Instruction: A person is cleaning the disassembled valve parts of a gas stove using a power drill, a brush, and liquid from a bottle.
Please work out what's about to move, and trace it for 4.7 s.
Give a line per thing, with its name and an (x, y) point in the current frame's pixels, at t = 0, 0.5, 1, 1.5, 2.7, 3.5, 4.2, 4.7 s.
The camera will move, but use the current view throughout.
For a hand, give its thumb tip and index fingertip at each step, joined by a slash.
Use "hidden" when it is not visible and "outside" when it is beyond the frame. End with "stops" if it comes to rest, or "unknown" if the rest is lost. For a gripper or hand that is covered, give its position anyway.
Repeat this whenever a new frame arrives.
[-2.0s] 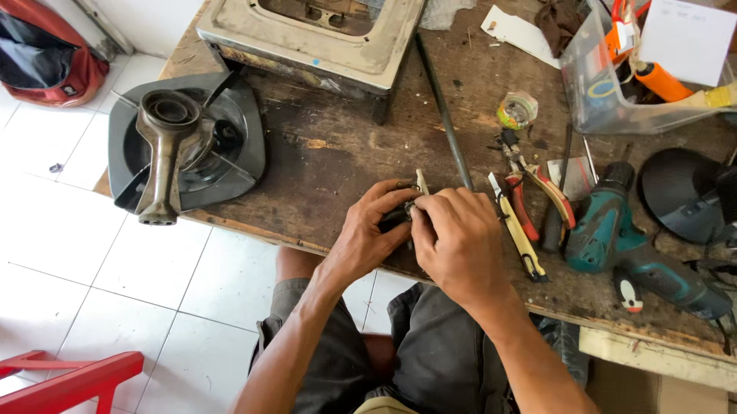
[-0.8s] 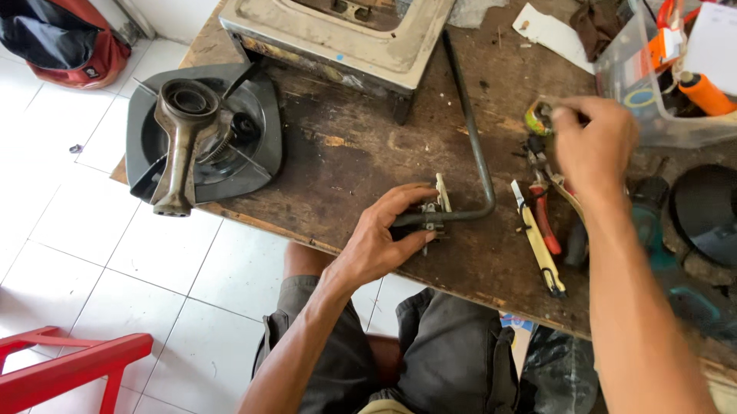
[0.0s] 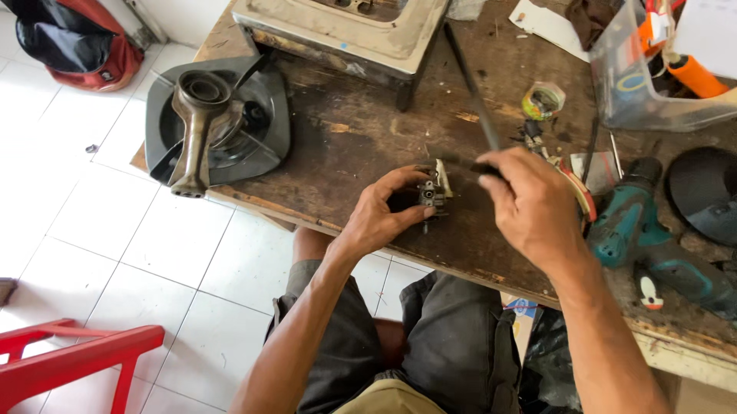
metal gas valve body with igniter: (433, 189) (380, 188) (395, 166) (393, 165) (410, 162) (413, 155) (410, 149) (412, 139)
flat metal valve plate with spindle: (431, 212) (383, 207) (396, 187) (396, 185) (413, 182) (425, 178) (417, 173) (414, 162)
left hand: (432, 216)/(428, 180) (383, 214)/(374, 180) (393, 188)/(385, 160) (383, 175)/(380, 156) (393, 160)/(390, 156) (394, 172)/(386, 160) (402, 174)/(404, 154) (392, 167)/(401, 148)
right hand: (482, 182)/(480, 168) (480, 183)/(477, 172) (396, 216)/(411, 186) (387, 207)/(412, 173) (400, 195)/(423, 165) (406, 193)/(428, 166) (404, 192)/(429, 160) (418, 192)/(434, 158)

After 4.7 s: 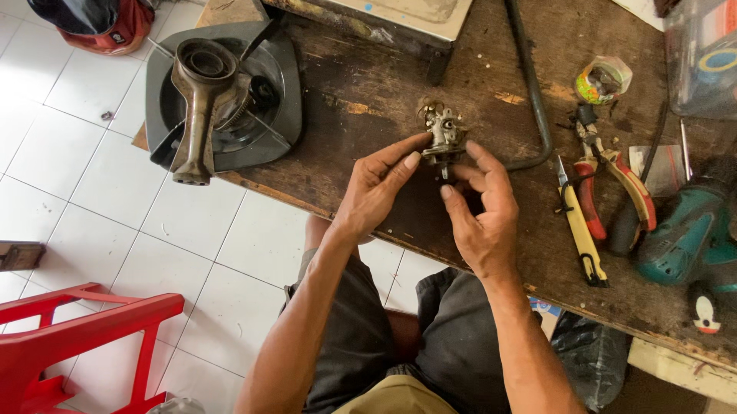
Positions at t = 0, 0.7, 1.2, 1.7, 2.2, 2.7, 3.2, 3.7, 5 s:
metal gas valve body with igniter: (443, 127) (432, 126) (436, 128) (451, 146) (427, 140) (427, 144) (410, 148) (413, 147) (421, 149)
flat metal valve plate with spindle: (443, 154) (428, 151) (431, 158) (437, 178) (428, 168) (429, 170) (417, 171) (419, 170) hidden
teal cordless drill: (691, 235) (691, 235) (691, 235) (691, 235) (691, 235) (691, 235) (691, 235) (701, 237) (648, 317)
left hand: (418, 160)/(429, 137) (398, 153)/(412, 140) (407, 157)/(416, 146) (456, 205)/(452, 149) (438, 185)/(437, 144) (429, 198)/(409, 145) (415, 202)/(397, 158) (409, 193)/(408, 150) (437, 198)/(435, 187)
right hand: (446, 189)/(468, 150) (445, 184)/(459, 159) (436, 186)/(450, 164) (470, 174)/(466, 173) (457, 183)/(465, 159) (454, 183)/(457, 161) (646, 260)/(677, 225) (710, 288)/outside (603, 314)/(608, 286)

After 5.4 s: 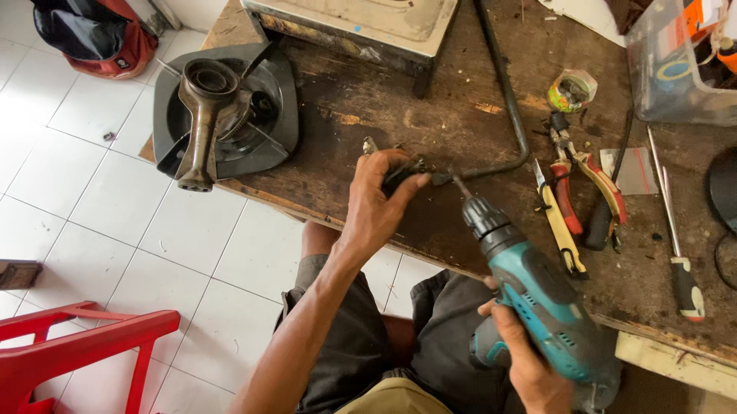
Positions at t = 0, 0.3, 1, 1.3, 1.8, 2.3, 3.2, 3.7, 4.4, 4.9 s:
metal gas valve body with igniter: (394, 162) (400, 156) (407, 153) (407, 154) (408, 154) (414, 156) (409, 155) (411, 153) (415, 144) (413, 145)
flat metal valve plate with spindle: (410, 171) (415, 171) (417, 166) (416, 167) (419, 168) (425, 169) (421, 166) (424, 164) (430, 171) (424, 167)
teal cordless drill: (532, 299) (512, 304) (504, 294) (495, 294) (508, 291) (465, 295) (482, 300) (488, 300) (504, 300) (501, 303)
left hand: (424, 185)/(411, 170) (428, 183)/(427, 162) (428, 179)/(420, 161) (428, 180)/(423, 161) (437, 174)/(418, 164) (439, 180)/(427, 166) (432, 179)/(425, 167) (430, 179)/(426, 164) (429, 199)/(427, 151) (418, 191)/(409, 167)
right hand: (501, 305)/(483, 308) (458, 311)/(466, 292) (464, 313)/(490, 285) (461, 315)/(460, 300) (466, 305)/(461, 298) (436, 312)/(489, 263) (451, 313)/(482, 278) (451, 317)/(468, 293) (468, 318)/(498, 274) (464, 322)/(494, 279)

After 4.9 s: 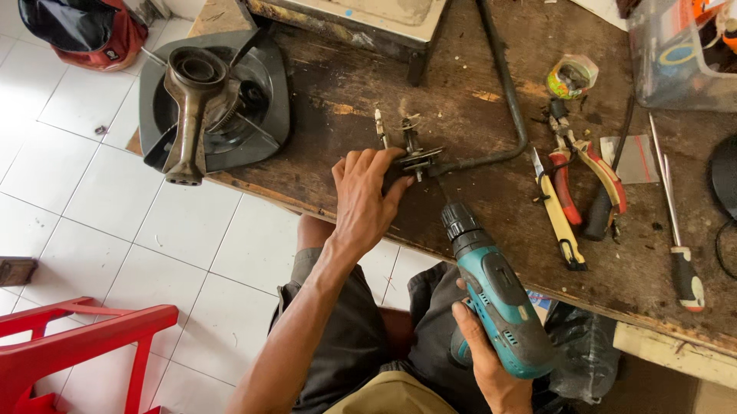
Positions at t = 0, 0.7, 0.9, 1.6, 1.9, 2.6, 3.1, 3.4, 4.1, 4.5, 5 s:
metal gas valve body with igniter: (407, 138) (388, 131) (390, 126) (394, 127) (391, 127) (388, 128) (392, 129) (392, 130) (388, 130) (384, 128) (382, 126)
flat metal valve plate with spindle: (418, 160) (406, 150) (408, 141) (418, 140) (414, 141) (413, 145) (414, 147) (415, 149) (418, 152) (414, 151) (413, 144)
teal cordless drill: (496, 299) (493, 300) (491, 300) (482, 294) (477, 289) (466, 287) (482, 281) (480, 285) (478, 285) (507, 290) (612, 275)
left hand: (412, 185)/(403, 161) (400, 168)/(394, 153) (401, 161)/(394, 148) (401, 145)/(406, 143) (391, 149)/(398, 141) (392, 153)/(398, 145) (396, 153)/(400, 152) (396, 155)/(400, 151) (405, 165)/(407, 150) (403, 165)/(402, 147) (399, 163)/(395, 143)
right hand: (459, 317)/(489, 274) (457, 324)/(491, 280) (454, 320)/(471, 291) (446, 316)/(468, 280) (444, 308)/(467, 266) (431, 310)/(455, 264) (440, 307)/(445, 285) (436, 313)/(441, 289) (443, 310)/(443, 294) (472, 311)/(475, 286) (567, 290)/(657, 242)

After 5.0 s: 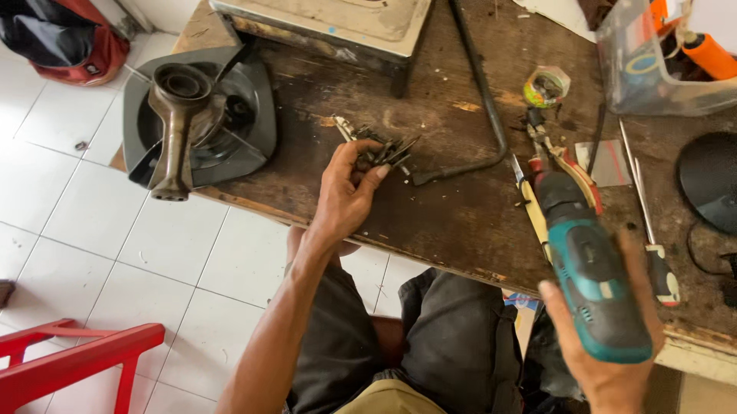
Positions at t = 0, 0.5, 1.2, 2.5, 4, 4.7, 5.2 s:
flat metal valve plate with spindle: (397, 154) (397, 154) (397, 152) (408, 174) (422, 167) (414, 168) (405, 168)
teal cordless drill: (590, 274) (645, 225) (625, 221) stops
left hand: (384, 172)/(380, 154) (381, 169)/(380, 152) (381, 170)/(379, 150) (371, 165)/(375, 154) (368, 164)/(372, 155) (397, 178)/(379, 148) (391, 168)/(373, 145)
right hand: (550, 290)/(629, 241) (632, 252)/(673, 193) (614, 245)/(659, 189) (405, 191)/(401, 190) (420, 186)/(416, 190) (408, 190)/(405, 195) (415, 189)/(410, 190)

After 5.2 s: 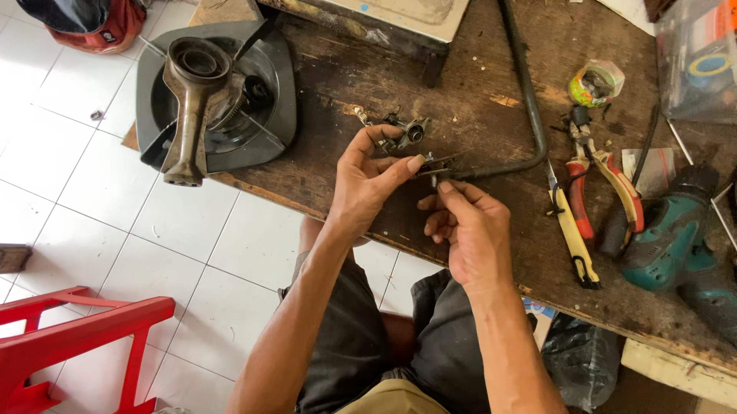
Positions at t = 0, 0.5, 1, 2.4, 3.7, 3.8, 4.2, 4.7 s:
left hand: (418, 167)/(401, 139) (418, 168)/(401, 142) (419, 162)/(399, 139) (418, 172)/(404, 140) (392, 148)/(402, 138) (393, 150)/(402, 139) (403, 159)/(403, 140) (416, 169)/(403, 137)

